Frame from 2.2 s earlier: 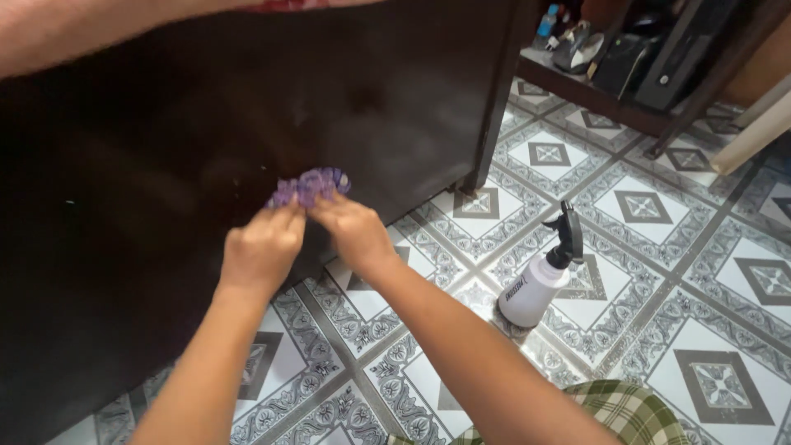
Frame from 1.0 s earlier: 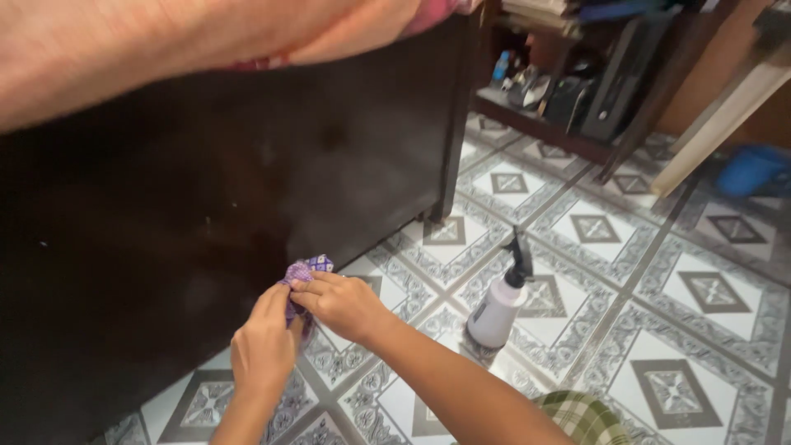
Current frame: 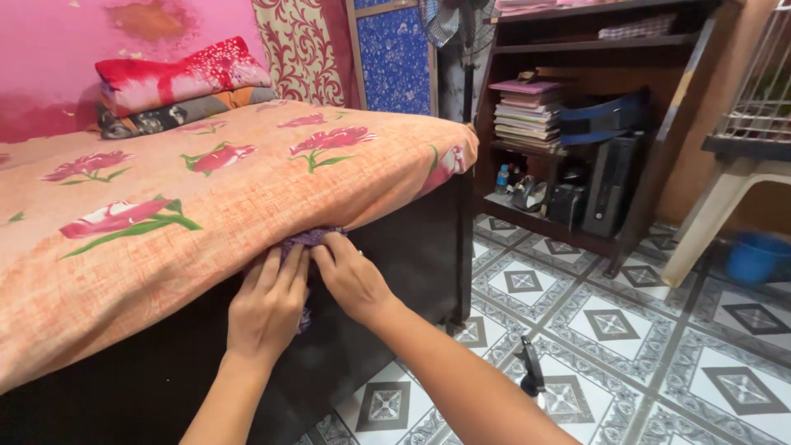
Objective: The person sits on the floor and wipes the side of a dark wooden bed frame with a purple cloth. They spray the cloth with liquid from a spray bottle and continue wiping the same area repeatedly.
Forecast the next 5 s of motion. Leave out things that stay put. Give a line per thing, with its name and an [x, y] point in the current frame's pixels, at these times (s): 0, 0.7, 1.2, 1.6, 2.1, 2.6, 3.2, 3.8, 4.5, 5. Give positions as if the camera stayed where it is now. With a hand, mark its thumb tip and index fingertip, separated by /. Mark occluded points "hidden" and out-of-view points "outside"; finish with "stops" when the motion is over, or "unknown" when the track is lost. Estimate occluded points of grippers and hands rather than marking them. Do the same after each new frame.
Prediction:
purple patterned cloth: [307, 247] [297, 257] [295, 275] [320, 361] [330, 400] [337, 393] [308, 254] [328, 324] [328, 429] outside
left hand: [301, 273]/[299, 249] [300, 282]/[307, 255] [308, 298]/[311, 286] [328, 382]/[333, 371] [342, 421]/[345, 406] [331, 410]/[338, 382] [298, 259]/[303, 236] [321, 351]/[327, 336] outside/[333, 438] outside
right hand: [324, 266]/[316, 250] [325, 256]/[328, 231] [338, 291]/[334, 255] [356, 375]/[356, 338] [364, 406]/[362, 372] [354, 405]/[352, 386] [329, 249]/[320, 228] [350, 366]/[343, 324] outside/[346, 432] outside/[364, 442]

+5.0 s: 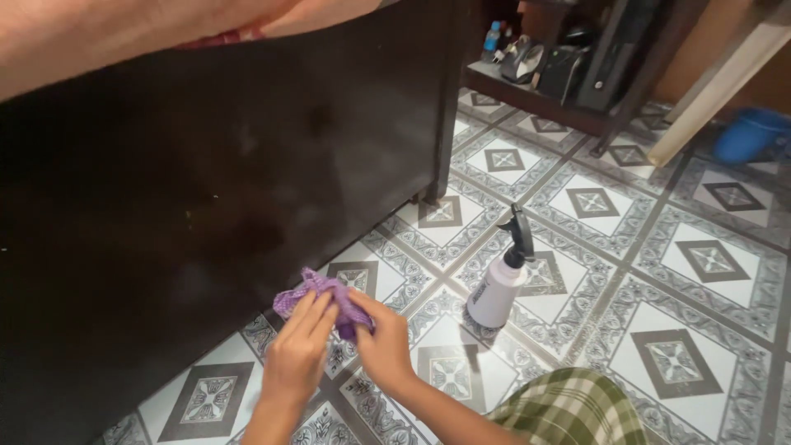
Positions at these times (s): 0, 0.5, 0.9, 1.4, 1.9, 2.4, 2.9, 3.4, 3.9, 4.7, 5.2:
purple patterned cloth: [324, 300] [364, 354] [370, 340] [372, 351] [394, 308] [413, 295] [394, 295] [402, 298] [407, 292] [394, 299] [450, 284]
white spray bottle with black trigger: [499, 281] [499, 281] [499, 281] [499, 281] [499, 281] [493, 281] [482, 289] [476, 284] [482, 284] [489, 279] [507, 235]
left hand: [317, 333]/[334, 301] [396, 385]/[365, 340] [394, 358]/[355, 319] [363, 358]/[351, 340] [383, 313]/[376, 295] [406, 296]/[397, 281] [385, 294]/[375, 279] [390, 294]/[380, 286] [393, 288]/[381, 281] [378, 301]/[365, 295] [439, 290]/[423, 280]
right hand: [361, 322]/[350, 293] [387, 340]/[364, 336] [415, 319]/[381, 321] [482, 317]/[498, 295] [475, 263]/[535, 230] [481, 261]/[488, 253] [463, 277]/[455, 266] [455, 278]/[450, 257] [449, 283]/[453, 244] [468, 276]/[478, 249] [492, 232]/[507, 217]

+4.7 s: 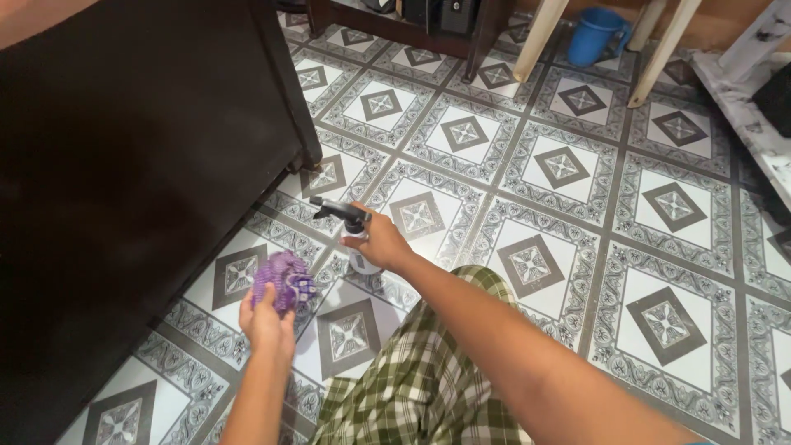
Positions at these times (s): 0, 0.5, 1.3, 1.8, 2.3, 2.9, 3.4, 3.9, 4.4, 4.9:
purple patterned cloth: [284, 281] [346, 243] [354, 206] stops
white spray bottle with black trigger: [358, 241] [374, 190] [379, 165] stops
left hand: [268, 287]/[257, 283] [335, 256]/[320, 249] [385, 259]/[339, 227] [391, 266]/[342, 231] [373, 268]/[358, 239] [325, 215]/[325, 209] [312, 196]/[314, 187] [274, 192]/[273, 183] [277, 196]/[274, 188] [285, 193]/[284, 186]
right hand: [340, 243]/[346, 214] [360, 192]/[371, 174] [423, 250]/[421, 216] [423, 243]/[421, 212] [395, 232]/[393, 205] [348, 209]/[350, 197] [348, 168]/[343, 171] [313, 143]/[312, 145] [315, 156]/[305, 165] [307, 166]/[296, 176]

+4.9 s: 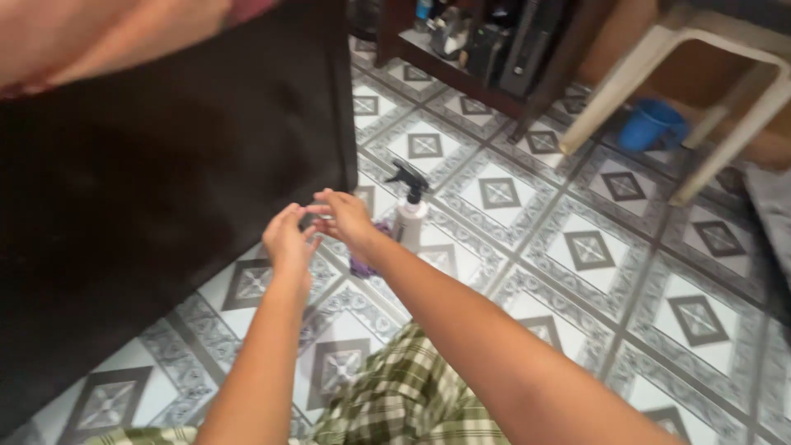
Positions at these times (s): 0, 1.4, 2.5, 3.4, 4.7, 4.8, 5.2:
left hand: [296, 211]/[297, 204] [226, 229]/[223, 217] [192, 247]/[190, 233] [153, 273]/[150, 255] [169, 321]/[166, 303] [171, 321]/[169, 303] [207, 299]/[202, 284]
right hand: [325, 189]/[312, 195] [258, 196]/[252, 188] [247, 176]/[222, 196] [214, 215]/[190, 233] [288, 288]/[287, 251] [306, 295]/[310, 256] [314, 269]/[316, 233]

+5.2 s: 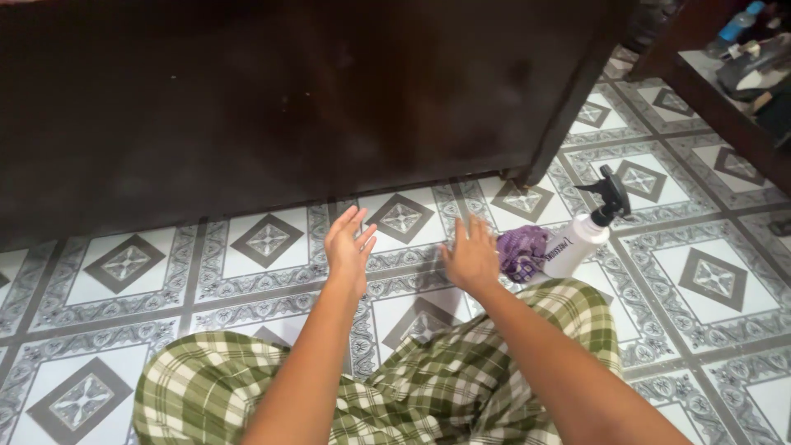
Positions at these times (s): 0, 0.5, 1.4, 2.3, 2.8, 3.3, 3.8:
purple patterned cloth: [523, 252] [523, 252] [509, 258] [468, 239] [470, 234] [440, 168] [435, 74]
left hand: [352, 221]/[354, 208] [423, 220]/[425, 209] [459, 239]/[458, 231] [449, 225]/[452, 226] [458, 220]/[457, 211] [417, 173]/[419, 154] [385, 129]/[391, 67]
right hand: [443, 247]/[462, 217] [454, 225]/[467, 200] [493, 262]/[516, 236] [466, 233]/[482, 215] [470, 224]/[468, 218] [432, 164]/[452, 144] [431, 101]/[444, 57]

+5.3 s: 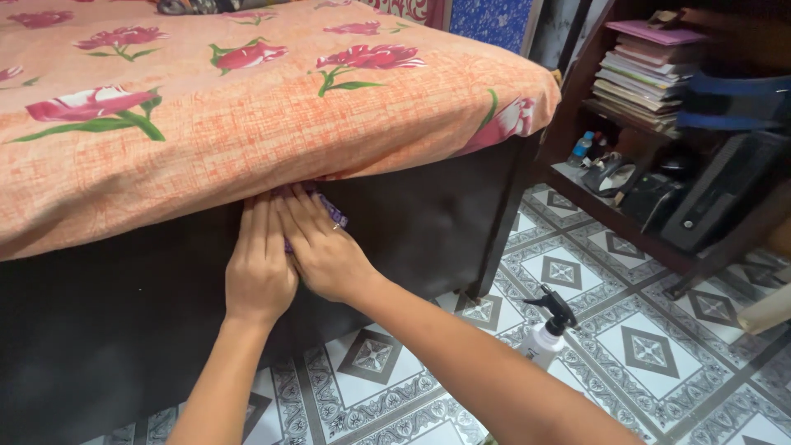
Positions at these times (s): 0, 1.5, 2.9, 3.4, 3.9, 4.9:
purple patterned cloth: [311, 216] [278, 346] [213, 201] [240, 311] [253, 356] [247, 368]
left hand: [277, 239]/[269, 200] [265, 399]/[260, 367] [204, 245]/[182, 195] [218, 352]/[210, 322] [223, 400]/[229, 377] [229, 386]/[236, 374]
right hand: [296, 242]/[278, 199] [294, 375]/[270, 367] [209, 243]/[196, 186] [234, 359]/[220, 315] [247, 408]/[242, 365] [268, 375]/[234, 359]

